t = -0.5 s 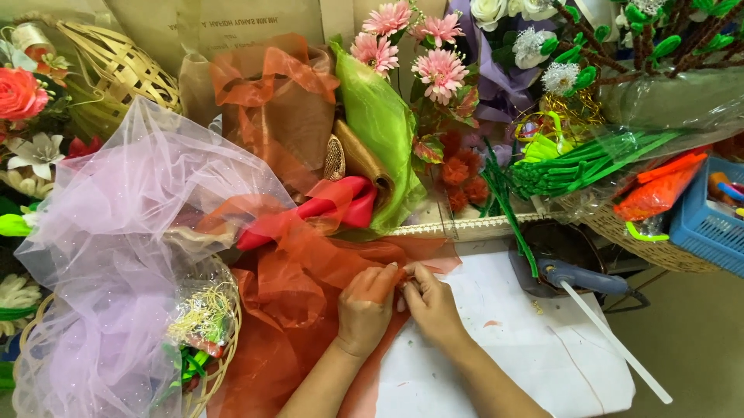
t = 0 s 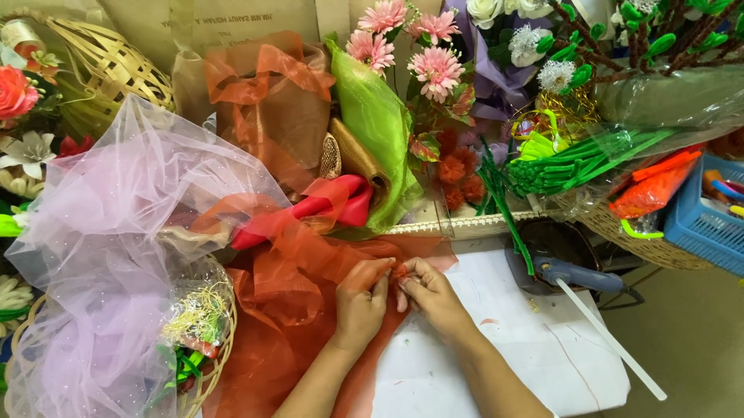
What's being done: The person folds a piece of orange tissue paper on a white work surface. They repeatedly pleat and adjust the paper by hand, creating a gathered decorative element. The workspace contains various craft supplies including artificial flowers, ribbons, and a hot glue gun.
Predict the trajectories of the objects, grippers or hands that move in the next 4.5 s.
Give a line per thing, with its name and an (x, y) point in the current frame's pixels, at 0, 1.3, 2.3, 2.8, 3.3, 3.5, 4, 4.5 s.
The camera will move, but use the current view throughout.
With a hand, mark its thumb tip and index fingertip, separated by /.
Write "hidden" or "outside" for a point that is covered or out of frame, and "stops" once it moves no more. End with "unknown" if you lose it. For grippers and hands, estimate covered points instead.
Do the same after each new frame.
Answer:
right hand: (401, 277)/(397, 279) (403, 278)/(392, 264) (403, 285)/(394, 273) (403, 284)/(393, 275) (400, 283)/(394, 278) (401, 278)/(395, 276) (399, 281)/(393, 277) (407, 277)/(400, 270)

